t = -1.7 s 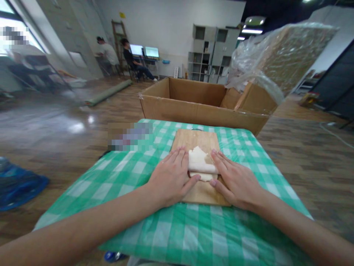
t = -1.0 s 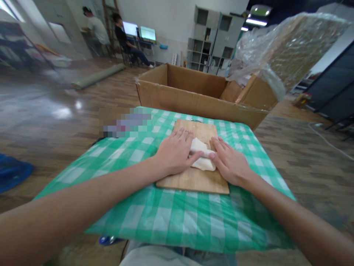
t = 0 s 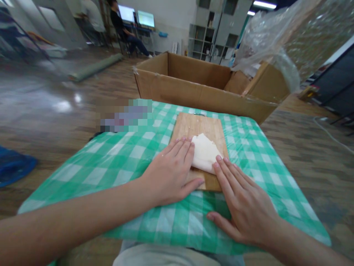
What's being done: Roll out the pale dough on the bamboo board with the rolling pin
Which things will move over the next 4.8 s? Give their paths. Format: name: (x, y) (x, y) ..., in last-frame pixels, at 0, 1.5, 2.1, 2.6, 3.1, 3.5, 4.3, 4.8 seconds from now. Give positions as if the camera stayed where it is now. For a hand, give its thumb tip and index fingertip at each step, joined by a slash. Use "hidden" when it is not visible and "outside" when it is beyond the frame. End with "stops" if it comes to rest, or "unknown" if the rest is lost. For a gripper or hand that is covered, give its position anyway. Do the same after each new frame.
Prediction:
pale wooden rolling pin: (202, 166) (203, 152) (202, 142) (194, 145) (191, 150) (190, 161) (250, 154) (216, 97)
flat pale dough: (205, 153) (205, 153) (205, 153) (205, 153) (205, 153) (205, 153) (201, 149) (200, 139)
left hand: (204, 181)/(196, 147) (211, 152)/(201, 138) (207, 127)/(206, 128) (197, 134)/(199, 132) (193, 139)/(194, 131) (182, 143)/(186, 131) (198, 149)/(191, 144) (196, 132)/(187, 139)
right hand: (209, 217)/(213, 166) (207, 149)/(208, 134) (203, 144)/(206, 132) (186, 164)/(201, 136) (179, 177)/(196, 145) (205, 176)/(204, 159) (262, 181)/(256, 179) (221, 119)/(218, 124)

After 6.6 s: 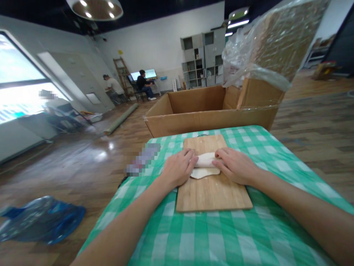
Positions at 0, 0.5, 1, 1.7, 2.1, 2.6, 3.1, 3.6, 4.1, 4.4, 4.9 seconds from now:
pale wooden rolling pin: (204, 160) (205, 157) (204, 151) (205, 152) (207, 163) (205, 159) (204, 154) (204, 151) stops
left hand: (197, 158)/(197, 155) (198, 155)/(194, 156) (197, 150)/(197, 146) (198, 151)/(195, 148) (203, 165)/(194, 155) (201, 156)/(196, 156) (197, 148)/(194, 143) (196, 145)/(195, 145) (196, 142)/(191, 140) (196, 146)/(197, 141) (198, 141)/(194, 141)
right hand: (214, 161)/(217, 161) (211, 152)/(210, 151) (209, 142)/(206, 139) (209, 144)/(210, 141) (216, 162)/(217, 149) (207, 153)/(208, 152) (201, 147)/(202, 140) (206, 143)/(204, 141) (205, 142)/(203, 138) (205, 144)/(203, 139) (200, 155)/(204, 146)

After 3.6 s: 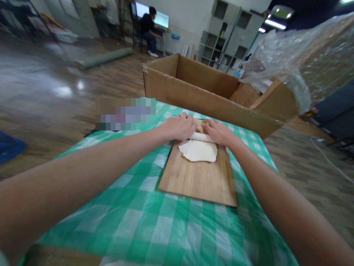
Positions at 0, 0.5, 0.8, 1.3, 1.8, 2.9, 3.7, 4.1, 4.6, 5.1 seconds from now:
pale wooden rolling pin: (200, 137) (200, 137) (199, 137) (201, 137) (198, 141) (201, 136) (196, 143) (200, 142) (206, 142) (202, 135)
left hand: (195, 127)/(192, 127) (198, 124)/(191, 120) (196, 128)/(196, 124) (201, 124)/(194, 122) (196, 131)/(195, 128) (202, 130)/(203, 128) (201, 130)/(199, 129) (202, 129)/(201, 129) (206, 128)/(207, 126) (212, 159)/(215, 151)
right hand: (204, 130)/(202, 127) (205, 128)/(202, 124) (205, 130)/(203, 125) (198, 139)/(202, 132) (193, 151)/(206, 133) unknown

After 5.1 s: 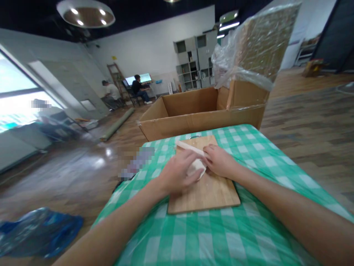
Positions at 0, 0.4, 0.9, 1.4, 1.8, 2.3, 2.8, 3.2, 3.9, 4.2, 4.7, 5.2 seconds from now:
pale wooden rolling pin: (195, 151) (198, 145) (193, 147) (194, 163) (196, 160) (194, 161) (193, 170) (190, 166) (191, 167) (190, 166) stops
flat pale dough: (196, 168) (193, 166) (200, 173) stops
left hand: (202, 169)/(203, 161) (195, 180)/(198, 174) (201, 195)/(206, 191) (185, 164)/(185, 152) (190, 160)/(185, 149) (188, 168)/(184, 156) (179, 167)/(179, 169) (177, 163)/(178, 160) (178, 163)/(178, 158) (178, 162)/(177, 158) (178, 162)/(179, 159) (177, 155)/(176, 154)
right hand: (203, 157)/(203, 156) (207, 152)/(209, 155) (208, 156)/(208, 156) (202, 170)/(202, 165) (202, 157)/(201, 155) (203, 158)/(202, 150) (195, 160)/(194, 158) (190, 153)/(189, 150) (188, 154)/(187, 147) (189, 153)/(187, 145) (187, 151)/(187, 143) (187, 150)/(189, 144)

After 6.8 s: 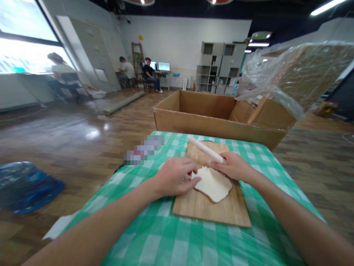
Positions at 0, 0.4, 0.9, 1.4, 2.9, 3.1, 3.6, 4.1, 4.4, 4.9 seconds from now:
pale wooden rolling pin: (210, 152) (217, 158) (217, 159) (215, 156) (203, 170) (207, 175) (205, 172) (205, 164) (205, 168) (209, 177)
left hand: (199, 178)/(194, 176) (204, 199)/(207, 182) (195, 172)/(199, 172) (205, 193)/(218, 194) (194, 164)/(194, 157) (193, 173)/(191, 159) (197, 168)/(192, 158) (194, 157)/(194, 158) (194, 161)/(195, 157) (196, 181)/(191, 162)
right hand: (211, 165)/(218, 170) (212, 166)/(219, 172) (212, 167)/(221, 175) (213, 166)/(207, 162) (207, 169)/(209, 168) (207, 178)/(206, 165) (207, 171)/(204, 159) (208, 160)/(204, 154) (208, 164)/(206, 154) (207, 184)/(207, 164)

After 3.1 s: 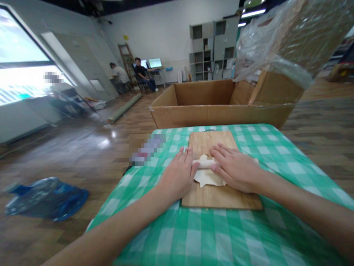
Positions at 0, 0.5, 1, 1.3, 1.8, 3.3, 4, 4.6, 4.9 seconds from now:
pale wooden rolling pin: (211, 164) (209, 161) (209, 154) (210, 157) (213, 166) (214, 162) (216, 157) (210, 153) (217, 149)
left hand: (198, 165)/(194, 151) (200, 158)/(195, 149) (196, 149)/(197, 149) (197, 152)/(198, 148) (201, 172)/(194, 154) (201, 154)/(202, 151) (211, 146)/(207, 141) (182, 134)/(184, 135) (196, 148)/(195, 153)
right hand: (211, 167)/(209, 155) (210, 160)/(206, 149) (211, 149)/(207, 144) (211, 153)/(208, 144) (213, 173)/(211, 153) (220, 161)/(216, 154) (221, 156)/(221, 149) (218, 159)/(218, 152) (225, 155)/(227, 153)

